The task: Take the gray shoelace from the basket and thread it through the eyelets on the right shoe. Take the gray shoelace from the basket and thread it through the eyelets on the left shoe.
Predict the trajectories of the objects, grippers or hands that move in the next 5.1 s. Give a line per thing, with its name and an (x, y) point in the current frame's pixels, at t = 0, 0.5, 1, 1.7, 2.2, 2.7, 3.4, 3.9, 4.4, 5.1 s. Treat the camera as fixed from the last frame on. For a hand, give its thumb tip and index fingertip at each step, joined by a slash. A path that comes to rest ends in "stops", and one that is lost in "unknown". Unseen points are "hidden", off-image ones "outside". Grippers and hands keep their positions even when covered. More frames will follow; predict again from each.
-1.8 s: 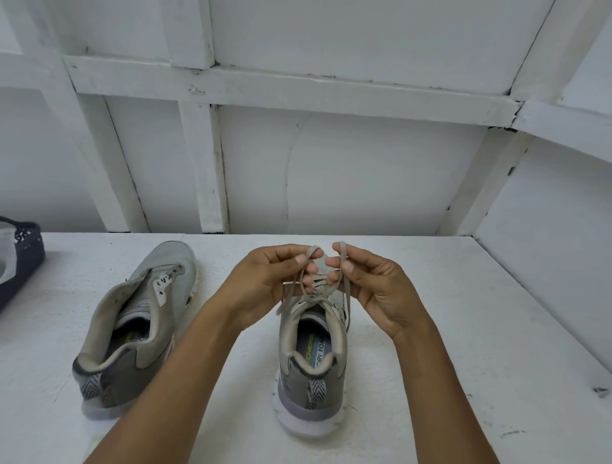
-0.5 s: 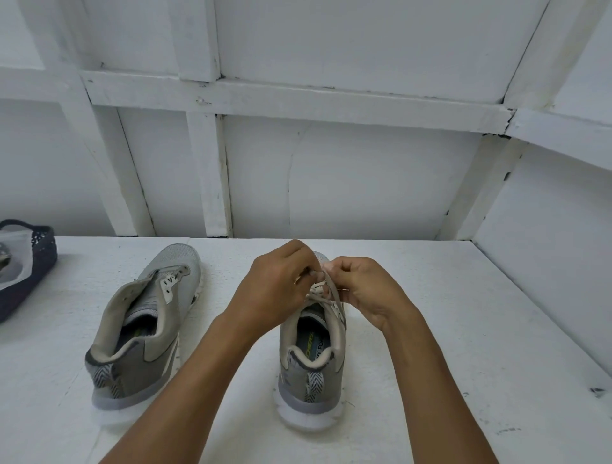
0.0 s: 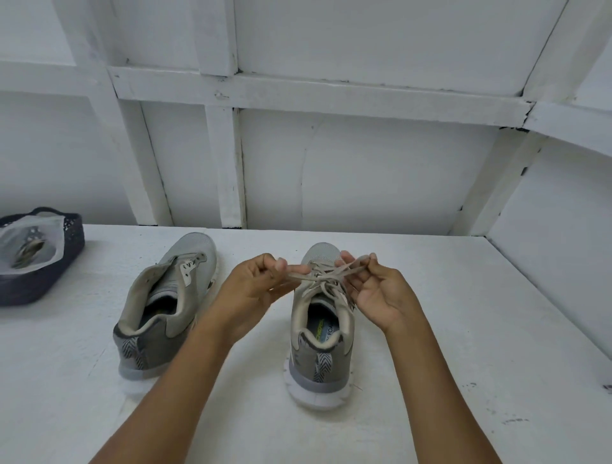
gray sneaker: (321, 328) (321, 328) (321, 328) (353, 316) (353, 310) stops
gray shoelace: (325, 276) (324, 288) (326, 288) (352, 275) (339, 282) stops
gray shoelace: (31, 251) (31, 251) (31, 251) (31, 251) (31, 251) (31, 251) hidden hidden (49, 225) (40, 226)
clear plastic bag: (32, 245) (32, 245) (32, 245) (32, 245) (32, 245) (32, 245) (39, 250) (74, 240) (96, 234) (86, 231)
left hand: (292, 261)/(286, 275) (279, 255)/(276, 270) (327, 309)/(322, 270) (345, 286)/(351, 267) (297, 276)/(295, 241) (73, 285)/(84, 251) outside/(2, 243) outside/(16, 216) outside/(1, 205) (7, 226)/(21, 218)
right hand: (363, 255)/(360, 260) (362, 282)/(366, 267) (330, 303)/(332, 286) (365, 289)/(356, 287) (349, 259)/(339, 248) (150, 261)/(132, 261) (26, 250)/(11, 257) unknown

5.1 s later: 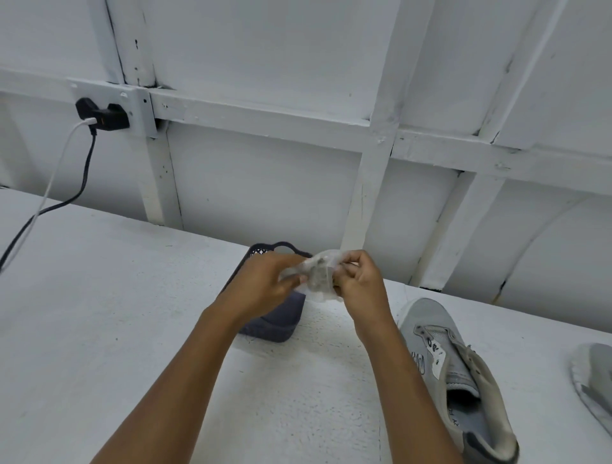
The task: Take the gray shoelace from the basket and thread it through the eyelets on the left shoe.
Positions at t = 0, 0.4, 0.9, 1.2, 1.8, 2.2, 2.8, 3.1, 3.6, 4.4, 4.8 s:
gray sneaker with memory foam insole: (454, 383) (454, 383) (454, 383) (454, 383) (454, 383) (454, 383) (454, 383) (454, 383) (449, 405) outside outside
gray shoelace: (322, 276) (347, 269) (381, 267) (401, 270) (331, 339) (345, 341) (436, 311) (379, 346) (332, 341) (346, 351) (337, 345)
clear plastic bag: (318, 274) (296, 269) (285, 288) (273, 285) stops
left hand: (307, 274)/(313, 267) (271, 271)/(277, 269) (275, 260)/(295, 249) (356, 295)/(356, 291) (380, 280)/(390, 272) (414, 283)/(404, 293) (455, 311)/(444, 321) (462, 321)/(448, 329) (460, 343)/(429, 355) (459, 360)/(457, 359) (443, 365)/(440, 371)
right hand: (334, 269)/(336, 262) (364, 265)/(365, 262) (401, 265)/(400, 260) (419, 270)/(416, 264) (419, 291)/(406, 307) (442, 289)/(424, 299) (457, 309)/(467, 309) (462, 316)/(469, 314) (474, 344)/(471, 350) (505, 369)/(504, 369) (480, 381)/(482, 382)

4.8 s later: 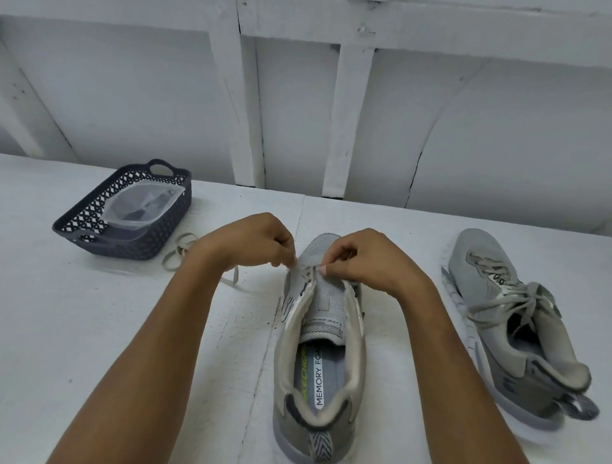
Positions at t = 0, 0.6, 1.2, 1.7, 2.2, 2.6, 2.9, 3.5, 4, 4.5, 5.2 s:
gray shoelace: (186, 254) (192, 250) (190, 249) (191, 248) (195, 248) (195, 247) (195, 248) (218, 252) (223, 256) stops
left hand: (294, 261)/(289, 266) (304, 268)/(298, 271) (306, 267)/(301, 273) (311, 260)/(301, 273) (305, 266)/(305, 258) (328, 259)/(328, 259) (327, 256)/(327, 254) (339, 240)/(336, 231) (338, 279)/(340, 271) (333, 272)/(343, 274) (334, 266)/(336, 267)
right hand: (323, 271)/(323, 272) (318, 274)/(320, 275) (313, 274)/(310, 275) (312, 273)/(309, 275) (315, 275)/(311, 277) (333, 265)/(331, 267) (329, 265)/(345, 261) (346, 276)/(352, 281) (362, 280)/(355, 284) (360, 279)/(352, 283) (347, 275)/(349, 283)

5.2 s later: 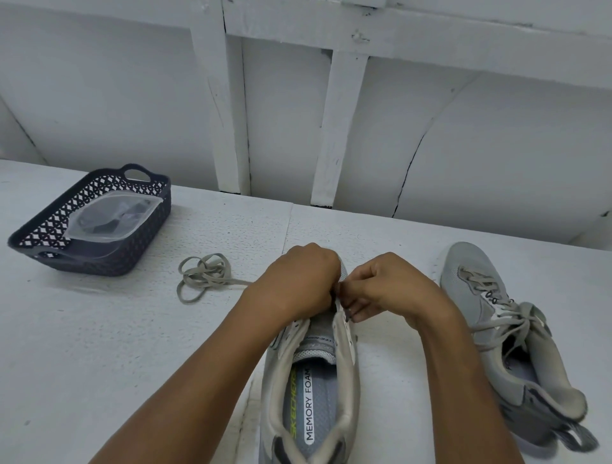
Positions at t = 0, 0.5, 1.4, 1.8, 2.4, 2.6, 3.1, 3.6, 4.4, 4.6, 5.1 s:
gray shoelace: (208, 276) (208, 275) (207, 276) (207, 274) (206, 273) (209, 273) (315, 288) stops
left hand: (325, 283)/(327, 284) (325, 291)/(328, 294) (331, 287)/(332, 293) (330, 293)/(329, 289) (312, 277)/(328, 273) (309, 275)/(328, 273) (301, 266)/(325, 273) (299, 260)/(322, 272) (301, 260)/(321, 274) (314, 261)/(321, 267) (280, 236)/(272, 245)
right hand: (339, 293)/(341, 301) (345, 300)/(346, 302) (359, 302)/(347, 299) (346, 297)/(341, 298) (363, 263)/(359, 263) (339, 296)/(348, 301) (350, 254)/(362, 265) (369, 237)/(375, 252) (341, 255)/(353, 268) (331, 285)/(333, 283) (337, 288)/(344, 293)

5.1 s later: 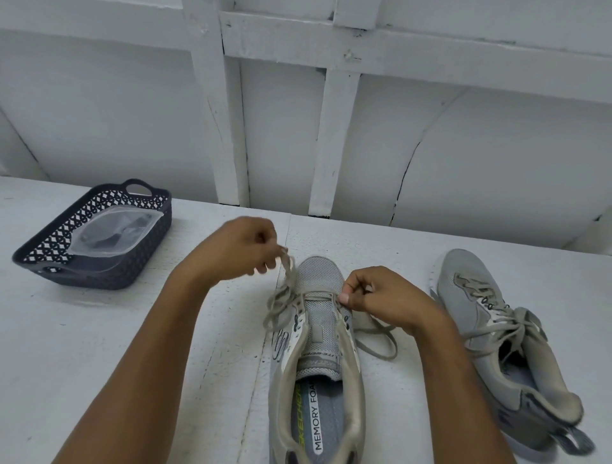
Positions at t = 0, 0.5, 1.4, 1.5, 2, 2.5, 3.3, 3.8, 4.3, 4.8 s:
gray shoelace: (318, 297) (314, 295) (316, 296) (317, 296) (318, 289) (331, 275) (322, 270) (309, 236) (317, 267) (315, 256)
left hand: (279, 247)/(271, 256) (261, 210)/(255, 218) (281, 264)/(291, 271) (281, 265)/(294, 271) (313, 233)/(318, 245) (341, 247)/(341, 267) (332, 229)/(333, 251) (270, 224)/(276, 242) (326, 227)/(325, 221) (325, 218)/(321, 206)
right hand: (336, 297)/(342, 302) (338, 294)/(341, 301) (340, 314)/(354, 316) (344, 308)/(355, 314) (355, 285)/(356, 297) (347, 238)/(352, 260) (345, 235)/(350, 258) (392, 219)/(391, 231) (339, 230)/(344, 232) (326, 235)/(322, 239)

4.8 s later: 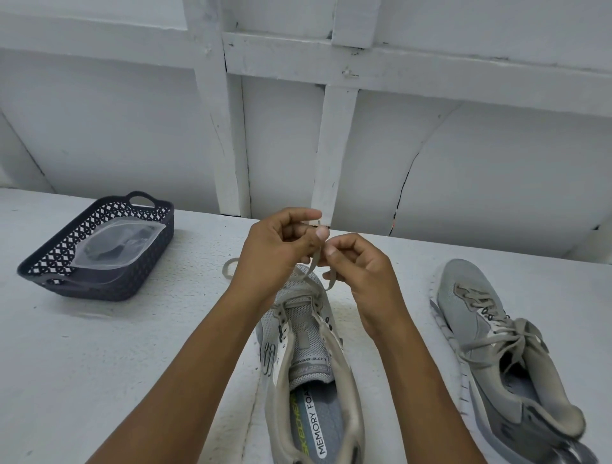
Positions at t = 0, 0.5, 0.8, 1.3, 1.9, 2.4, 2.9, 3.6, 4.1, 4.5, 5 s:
gray sneaker with memory foam insole: (311, 379) (311, 379) (311, 379) (311, 379) (312, 380) (315, 395) stops
gray shoelace: (316, 268) (315, 266) (312, 267) (306, 265) (294, 265) (320, 279) (317, 266) (308, 265) (305, 283) (300, 270) (298, 278)
left hand: (324, 230)/(321, 218) (320, 233)/(320, 229) (315, 228)/(320, 228) (310, 225)/(313, 226) (292, 216)/(287, 207) (322, 229)/(320, 226) (324, 218)/(324, 219) (304, 184)/(309, 191) (305, 220)/(314, 206) (309, 223)/(317, 233) (319, 237)/(323, 240)
right hand: (326, 246)/(322, 250) (323, 249)/(320, 248) (318, 254)/(315, 254) (317, 248)/(308, 253) (305, 270)/(291, 260) (327, 278)/(313, 274) (322, 243)/(315, 254) (310, 249)/(299, 276) (325, 242)/(316, 267) (320, 241)/(312, 267) (320, 238)/(316, 266)

